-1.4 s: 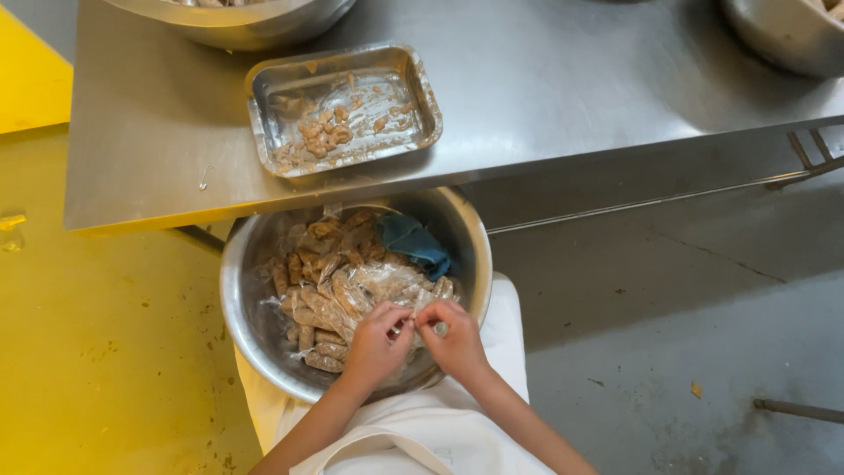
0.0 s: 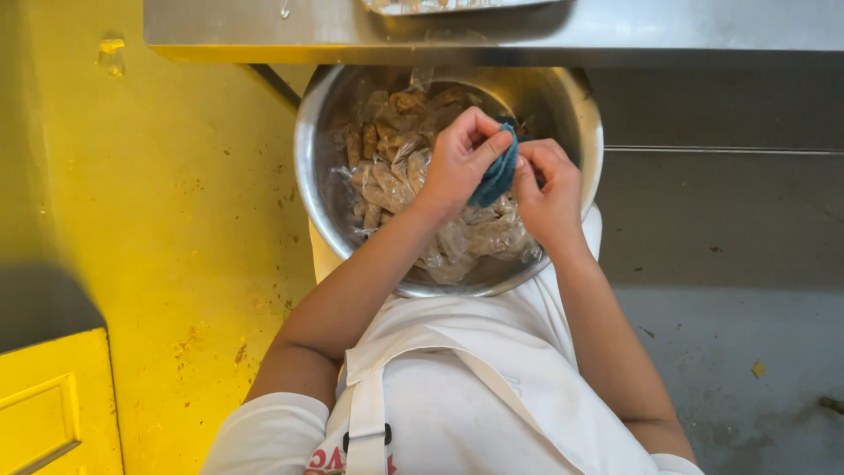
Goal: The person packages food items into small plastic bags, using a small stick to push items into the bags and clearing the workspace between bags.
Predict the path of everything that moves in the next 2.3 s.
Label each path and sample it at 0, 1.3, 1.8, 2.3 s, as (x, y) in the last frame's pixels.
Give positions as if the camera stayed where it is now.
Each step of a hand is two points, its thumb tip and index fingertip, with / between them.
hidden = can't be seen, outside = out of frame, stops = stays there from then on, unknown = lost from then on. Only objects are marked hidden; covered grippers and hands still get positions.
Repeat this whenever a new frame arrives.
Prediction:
blue cloth: (496, 169) (473, 140) stops
left hand: (509, 134)/(502, 130) (528, 209)/(536, 156) (431, 146)/(424, 135) (481, 198)/(482, 177)
right hand: (518, 155)/(508, 158) (548, 179)/(543, 169) (485, 226)/(476, 221) (482, 203)/(483, 151)

